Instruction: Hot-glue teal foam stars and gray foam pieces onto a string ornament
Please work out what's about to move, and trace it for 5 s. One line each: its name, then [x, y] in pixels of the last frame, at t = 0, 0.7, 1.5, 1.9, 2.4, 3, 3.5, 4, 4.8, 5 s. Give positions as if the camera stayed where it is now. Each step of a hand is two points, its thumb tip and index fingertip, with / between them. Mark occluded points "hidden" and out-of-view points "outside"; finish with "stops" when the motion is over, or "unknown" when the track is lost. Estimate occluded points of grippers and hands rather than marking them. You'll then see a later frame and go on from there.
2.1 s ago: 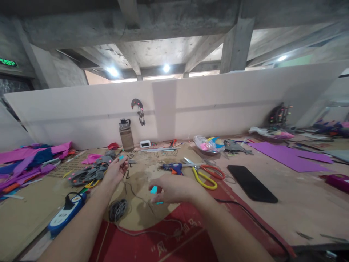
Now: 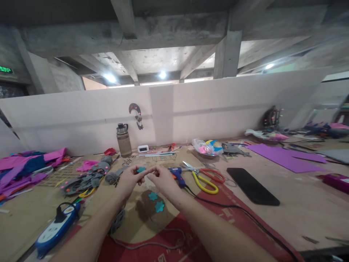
gray string ornament with teal foam star: [141, 170] [143, 172] [145, 171] [141, 176] [145, 186] [144, 185] [143, 186] [142, 187] stops
blue hot glue gun: [177, 175] [177, 175] [177, 175] [177, 175] [177, 175] [177, 175] [171, 171] [170, 167] [158, 163] [158, 163]
left hand: [149, 172]/[146, 172] [150, 173]/[147, 173] [147, 172]/[148, 169] [148, 177]/[148, 175] [149, 171]/[151, 169] [142, 163]/[146, 165] [138, 161]/[137, 163] [142, 165]/[141, 170] [141, 166]/[139, 172] [141, 166]/[139, 172]
right hand: [149, 175]/[149, 173] [152, 174]/[151, 174] [154, 171]/[153, 173] [155, 168]/[155, 170] [153, 169]/[155, 172] [148, 171]/[147, 178] [174, 175]/[178, 175] [171, 175]/[172, 173] [156, 172]/[156, 170] [156, 173]/[156, 171]

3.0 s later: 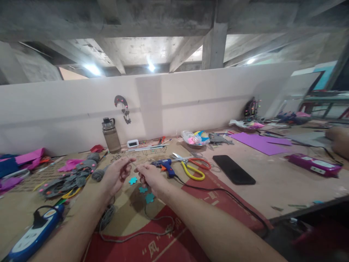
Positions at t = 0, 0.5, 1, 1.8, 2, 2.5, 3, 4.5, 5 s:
blue hot glue gun: [166, 167] [160, 164] [159, 161] [146, 157] [145, 158] [146, 156] [146, 155] [149, 154] [156, 163]
left hand: [130, 158]/[134, 160] [125, 157]/[124, 159] [130, 160]/[129, 165] [129, 162]/[127, 168] [129, 162]/[128, 168] [129, 162]/[128, 169] [129, 161]/[127, 169] [130, 162]/[128, 169] [134, 163]/[133, 168]
right hand: [137, 166]/[136, 173] [163, 168]/[167, 167] [161, 168]/[162, 166] [145, 166]/[145, 164] [144, 167]/[145, 165] [145, 166]/[145, 166] [145, 166]/[146, 167] [147, 164]/[147, 163] [156, 166]/[158, 168]

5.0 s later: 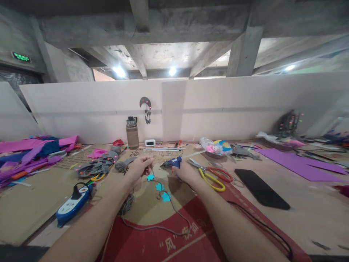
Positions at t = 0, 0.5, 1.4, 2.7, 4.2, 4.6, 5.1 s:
gray string ornament with teal foam star: [151, 177] [156, 172] [163, 168] [164, 167] [151, 177] stops
scissors with yellow and red handles: [211, 174] [211, 174] [211, 174] [211, 174] hidden [184, 190] [184, 191]
left hand: [155, 159]/[153, 163] [162, 163]/[159, 170] [164, 167]/[163, 171] [163, 164]/[164, 169] [158, 159]/[158, 163] stops
right hand: [174, 166]/[176, 168] [166, 160]/[163, 156] [166, 158]/[168, 169] [170, 155]/[171, 166] unknown

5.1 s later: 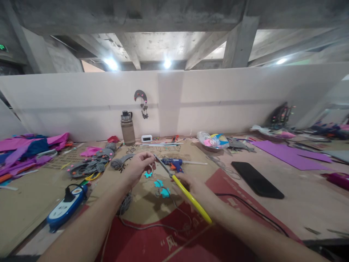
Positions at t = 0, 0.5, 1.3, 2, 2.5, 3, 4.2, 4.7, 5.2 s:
gray string ornament with teal foam star: [148, 174] [148, 174] [149, 175] [151, 174] [151, 171] [157, 163] [160, 165] [155, 163] [158, 161]
scissors with yellow and red handles: [184, 188] [185, 190] [225, 185] [233, 187] stops
left hand: [156, 158]/[156, 161] [157, 158]/[158, 162] [157, 158]/[157, 156] [157, 159]/[158, 158] [151, 172]/[150, 172] [158, 162]/[157, 164] [162, 169]/[161, 170] [157, 161]/[156, 163] [160, 163]/[157, 165]
right hand: [172, 187]/[169, 184] [173, 188]/[170, 186] [222, 176]/[216, 173] [174, 151]/[170, 152] [181, 147]/[177, 148] [163, 162]/[164, 163] [164, 164]/[164, 166] [170, 154]/[170, 163] [166, 158]/[167, 158]

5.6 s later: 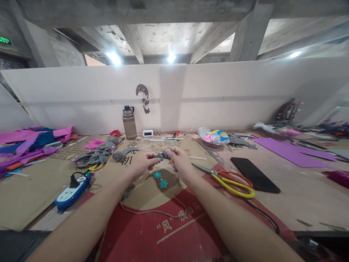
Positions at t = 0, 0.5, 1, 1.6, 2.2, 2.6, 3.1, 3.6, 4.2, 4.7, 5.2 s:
gray string ornament with teal foam star: [160, 156] [160, 155] [159, 151] [158, 150] [155, 167] stops
left hand: [161, 159]/[158, 163] [159, 157]/[163, 149] [158, 152]/[156, 154] [157, 150]/[157, 152] [161, 156]/[162, 156] [160, 158]/[160, 160] [159, 152]/[161, 156] [164, 158]/[160, 159] [157, 153]/[157, 159] [153, 163]/[155, 168] [154, 170]/[155, 167]
right hand: [167, 149]/[169, 154] [162, 155]/[159, 151] [164, 150]/[167, 154] [164, 152]/[168, 155] [163, 153]/[167, 156] [161, 156]/[164, 158] [159, 155]/[163, 157] [162, 158]/[163, 157] [169, 145]/[170, 149] [168, 147]/[169, 151] [166, 151]/[166, 155]

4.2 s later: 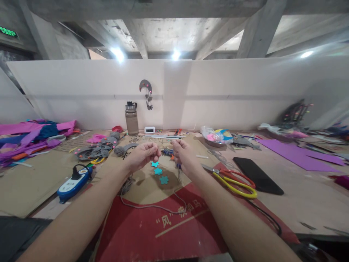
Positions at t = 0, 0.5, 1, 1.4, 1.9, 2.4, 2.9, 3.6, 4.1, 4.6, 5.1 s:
gray string ornament with teal foam star: [155, 164] [156, 163] [155, 163] [159, 155] [163, 155] [162, 151] [154, 147] [164, 154] stops
left hand: [159, 148]/[159, 155] [154, 158]/[156, 164] [155, 166]/[156, 163] [160, 155]/[158, 155] [165, 154]/[164, 155] [163, 151]/[162, 152] [156, 148]/[153, 147] [163, 153]/[163, 154] [162, 151]/[162, 151] [161, 150]/[160, 150] [164, 152]/[162, 153]
right hand: [171, 141]/[172, 145] [170, 143]/[171, 147] [167, 147]/[168, 151] [166, 149]/[164, 152] [167, 151]/[164, 152] [165, 154]/[163, 153] [159, 165]/[156, 158] [171, 148]/[171, 148] [167, 152]/[165, 148] [169, 149]/[168, 151] [164, 155]/[167, 151]

